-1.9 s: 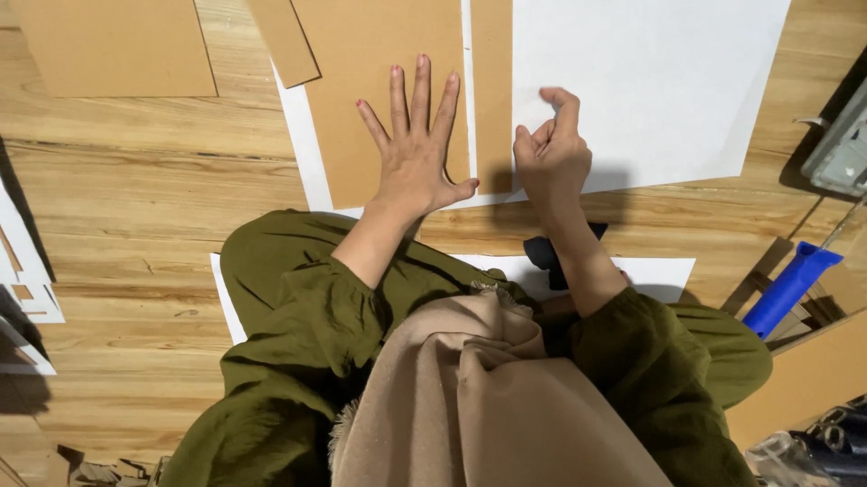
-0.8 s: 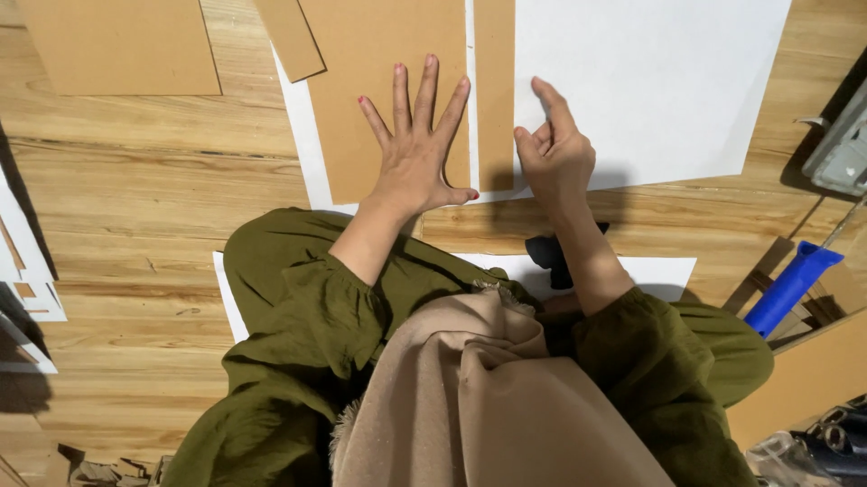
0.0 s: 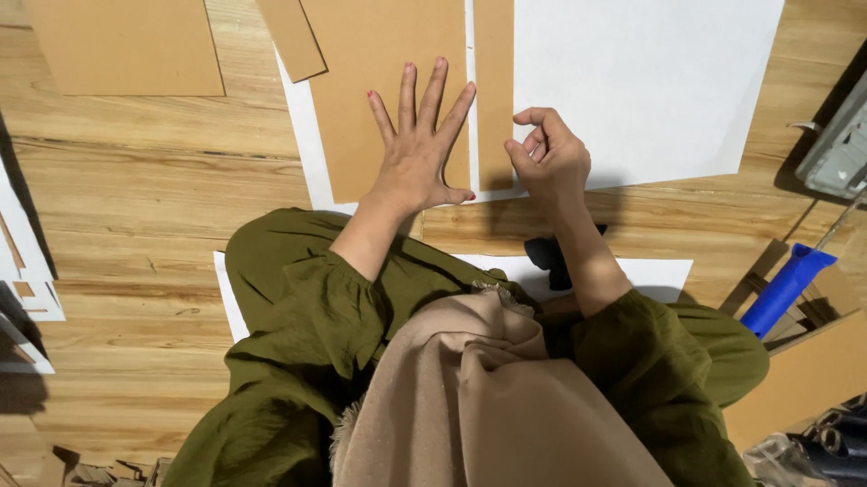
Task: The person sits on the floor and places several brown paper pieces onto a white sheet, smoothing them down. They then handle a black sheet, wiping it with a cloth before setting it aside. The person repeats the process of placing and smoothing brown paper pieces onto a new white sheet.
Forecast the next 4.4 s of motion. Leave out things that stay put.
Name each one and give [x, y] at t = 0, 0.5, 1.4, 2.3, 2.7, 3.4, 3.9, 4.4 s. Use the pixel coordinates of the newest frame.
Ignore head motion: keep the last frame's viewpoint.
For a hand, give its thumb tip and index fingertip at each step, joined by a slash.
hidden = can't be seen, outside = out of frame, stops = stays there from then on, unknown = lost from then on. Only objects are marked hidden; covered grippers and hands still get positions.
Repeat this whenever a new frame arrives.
long narrow brown paper strip: [494, 80] [492, 80] [490, 81] [488, 83] [484, 89] [437, 96] stops
right hand: [513, 145]/[519, 121] [510, 147]/[516, 121] [510, 148]/[514, 123] [509, 149]/[513, 123] [508, 147]/[509, 124] [555, 136]/[548, 121] [502, 159]/[513, 128] [512, 157]/[523, 132]

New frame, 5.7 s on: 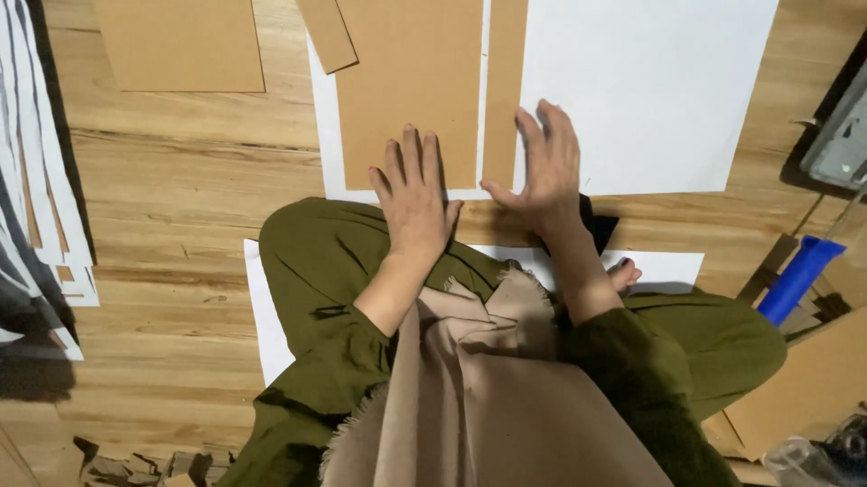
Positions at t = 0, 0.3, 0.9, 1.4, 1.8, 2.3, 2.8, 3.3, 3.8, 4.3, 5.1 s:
long narrow brown paper strip: [504, 84] [504, 84] [503, 78] [503, 81] [506, 83] [506, 79] [509, 76] [492, 74] stops
left hand: [457, 203]/[430, 140] [457, 221]/[459, 201] [475, 239]/[468, 197] [463, 232]/[461, 194] [459, 228]/[462, 193] [458, 229]/[461, 191] [466, 233]/[463, 190] [471, 160]/[471, 89] [470, 170]/[473, 83] [472, 170]/[475, 84] [476, 182]/[472, 79]
right hand: [476, 175]/[520, 110] [454, 192]/[478, 126] [463, 181]/[484, 125] [462, 182]/[485, 128] [463, 180]/[486, 127] [463, 178]/[487, 126] [465, 177]/[488, 122] [476, 160]/[515, 101] [494, 153]/[508, 102] [496, 154]/[508, 104] [481, 175]/[505, 101]

